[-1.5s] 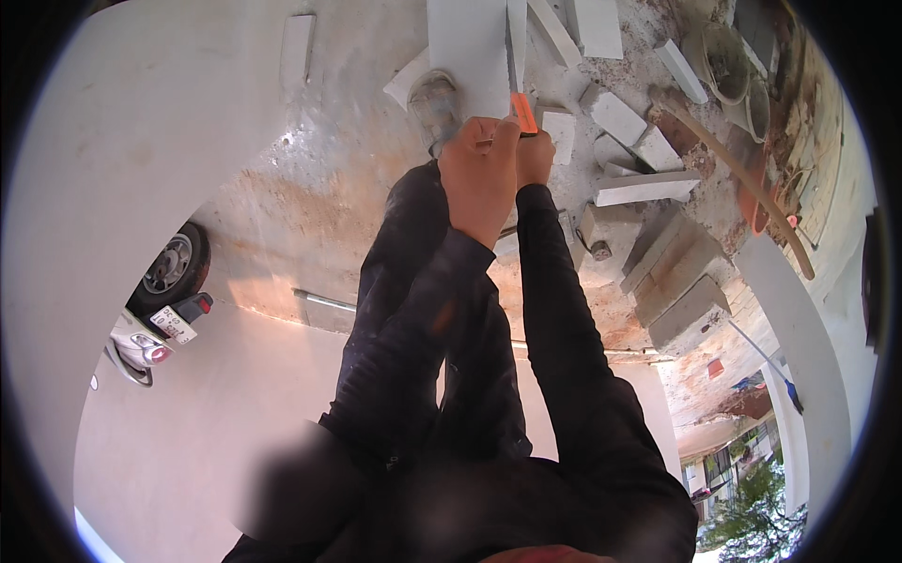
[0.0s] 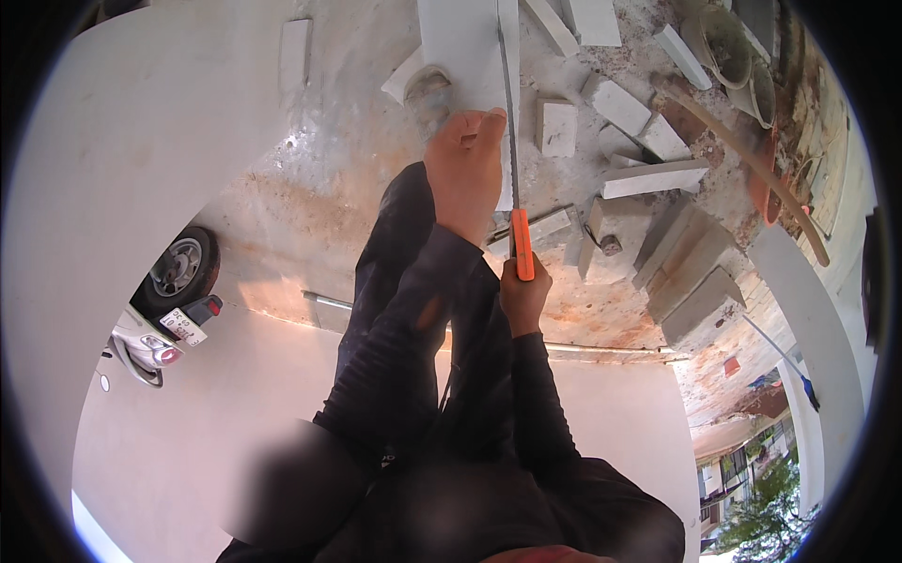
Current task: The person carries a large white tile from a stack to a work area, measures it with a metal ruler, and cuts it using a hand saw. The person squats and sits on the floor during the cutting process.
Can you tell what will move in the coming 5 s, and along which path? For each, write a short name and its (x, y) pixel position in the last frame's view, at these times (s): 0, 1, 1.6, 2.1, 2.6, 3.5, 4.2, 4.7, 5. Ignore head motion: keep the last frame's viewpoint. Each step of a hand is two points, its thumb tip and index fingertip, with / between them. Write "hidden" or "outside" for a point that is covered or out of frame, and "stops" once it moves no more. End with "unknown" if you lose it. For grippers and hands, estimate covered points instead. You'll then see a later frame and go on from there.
hand saw with orange handle: (516, 190) (532, 121) (532, 107) (521, 160) (521, 192) (516, 195) (530, 118) (525, 181) (530, 131)
left hand: (496, 118)/(498, 132) (505, 103)/(508, 115) (499, 101)/(503, 118) (484, 91)/(489, 109) (484, 104)/(487, 120) (474, 96)/(478, 110) (505, 115)/(506, 130) (510, 129)/(510, 143) (523, 135)/(521, 146)
right hand: (514, 253)/(513, 248) (536, 173)/(536, 176) (532, 169)/(533, 172) (528, 218)/(529, 211) (524, 241)/(524, 237) (517, 226)/(516, 210) (530, 180)/(531, 184) (519, 246)/(518, 251) (530, 188)/(531, 190)

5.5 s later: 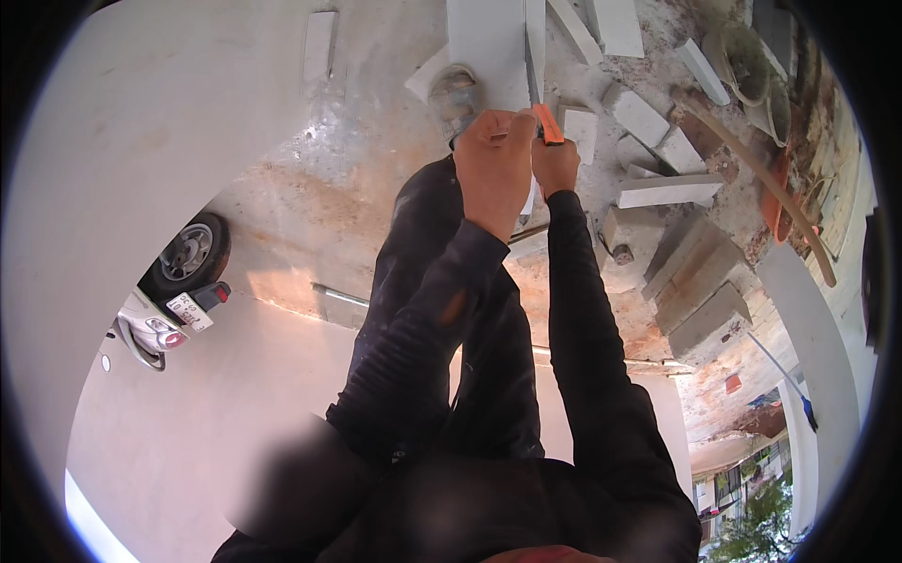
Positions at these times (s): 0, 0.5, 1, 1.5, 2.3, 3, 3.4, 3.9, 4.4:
hand saw with orange handle: (537, 99) (529, 111) (517, 151) (520, 202) (516, 96) (510, 97) (517, 172) (527, 182) (513, 176)
left hand: (521, 119)/(522, 130) (499, 112)/(501, 124) (486, 105)/(488, 117) (478, 103)/(481, 115) (496, 103)/(496, 111) (503, 39)/(501, 55) (500, 147)/(496, 148) (510, 175)/(506, 176) (498, 167)/(498, 175)
right hand: (536, 161)/(538, 164) (530, 167)/(533, 170) (527, 210)/(529, 203) (522, 247)/(523, 237) (519, 137)/(522, 142) (506, 139)/(507, 147) (521, 223)/(520, 228) (523, 241)/(524, 248) (520, 223)/(521, 224)

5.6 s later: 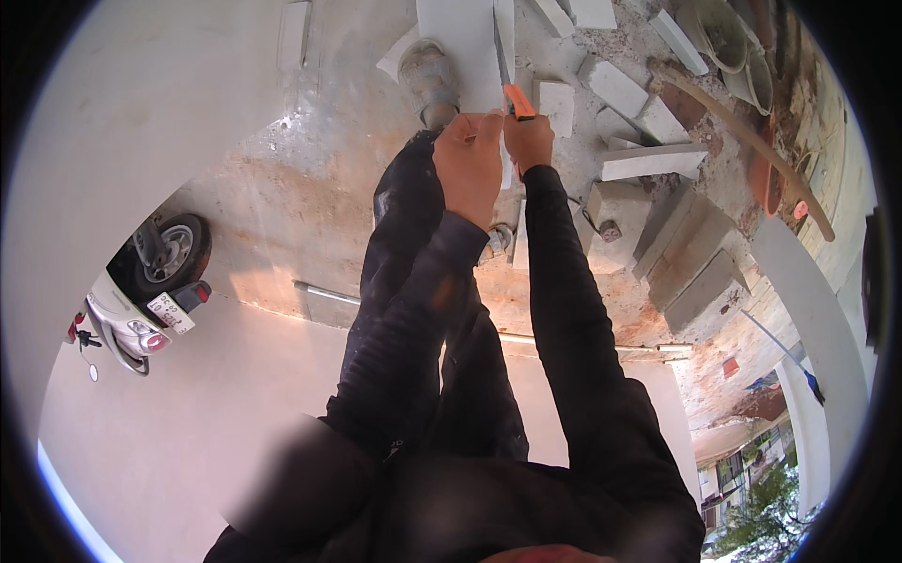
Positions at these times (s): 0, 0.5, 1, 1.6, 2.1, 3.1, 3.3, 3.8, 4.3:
hand saw with orange handle: (507, 82) (492, 110) (485, 158) (496, 134) (504, 89) (499, 95) (486, 182) (480, 161) (499, 141)
left hand: (498, 117)/(500, 132) (476, 105)/(480, 120) (469, 99)/(472, 112) (453, 90)/(455, 100) (455, 87)/(459, 97) (461, 95)/(464, 106) (436, 94)/(443, 111) (442, 95)/(446, 104) (457, 89)/(460, 101)
right hand: (511, 135)/(514, 141) (500, 170)/(504, 176) (498, 212)/(499, 217) (504, 182)/(506, 185) (506, 148)/(507, 155) (500, 151)/(504, 161) (488, 235)/(490, 229) (488, 206)/(487, 202) (500, 193)/(500, 198)

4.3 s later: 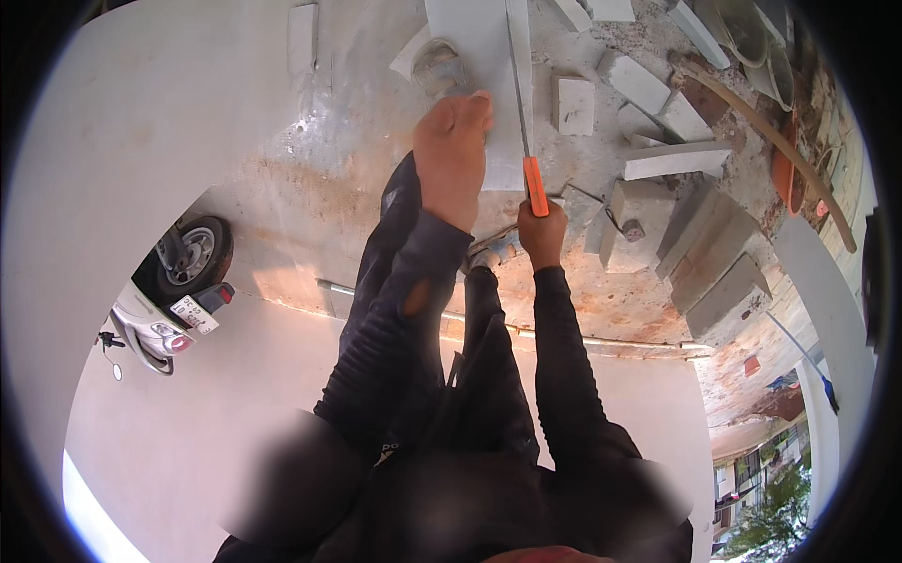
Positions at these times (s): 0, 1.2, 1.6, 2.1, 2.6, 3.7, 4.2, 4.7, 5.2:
hand saw with orange handle: (527, 145) (521, 165) (527, 163) (527, 157) (519, 155) (534, 121) (534, 101) (530, 114) (525, 144)
left hand: (482, 99)/(485, 110) (497, 112)/(503, 120) (495, 122)/(499, 132) (516, 123)/(515, 128) (488, 84)/(494, 91) (483, 89)/(490, 98) (499, 101)/(502, 110) (499, 108)/(504, 116) (489, 103)/(497, 110)
right hand: (527, 199)/(527, 204) (520, 223)/(521, 225) (527, 220)/(528, 229) (526, 214)/(531, 224) (522, 212)/(526, 219) (537, 170)/(539, 182) (539, 156)/(541, 166) (534, 166)/(535, 174) (526, 197)/(532, 209)

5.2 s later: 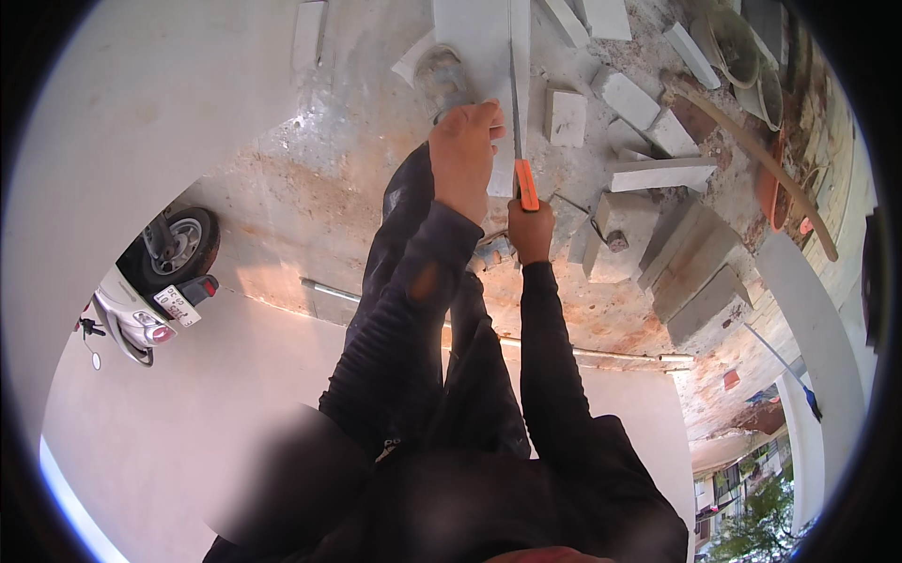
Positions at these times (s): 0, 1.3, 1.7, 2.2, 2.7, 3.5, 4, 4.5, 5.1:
hand saw with orange handle: (519, 149) (527, 128) (524, 143) (524, 126) (527, 139) (517, 170) (497, 202) (504, 191) (522, 126)
left hand: (493, 105)/(498, 113) (508, 130)/(509, 137) (502, 110)/(506, 116) (498, 111)/(503, 118) (505, 120)/(506, 128) (506, 112)/(509, 120) (508, 127)/(505, 133) (510, 137)/(506, 143) (508, 122)/(505, 131)
right hand: (517, 200)/(522, 212) (530, 172)/(530, 179) (522, 191)/(523, 197) (524, 175)/(524, 182) (527, 184)/(528, 193) (514, 220)/(514, 226) (493, 265)/(494, 269) (497, 251)/(498, 253) (517, 168)/(519, 177)

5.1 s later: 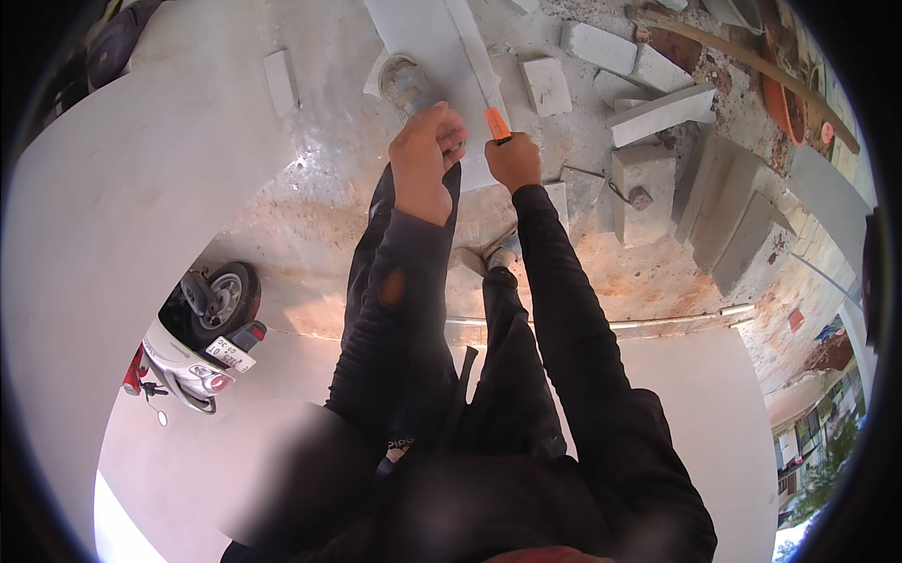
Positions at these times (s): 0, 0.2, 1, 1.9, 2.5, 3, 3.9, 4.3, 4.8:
hand saw with orange handle: (488, 106) (493, 176) (500, 186) (498, 202) (496, 108) (492, 114) (491, 126) (483, 130) (493, 136)
left hand: (440, 106)/(450, 116) (392, 95)/(410, 99) (376, 88)/(394, 92) (369, 96)/(388, 102) unknown
right hand: (495, 148)/(502, 157) (504, 238)/(504, 232) (514, 248)/(514, 245) (511, 263)/(513, 261) (507, 151)/(515, 161) (505, 167)/(510, 175) (507, 183)/(511, 190) (491, 173)/(495, 179) (497, 191)/(499, 177)

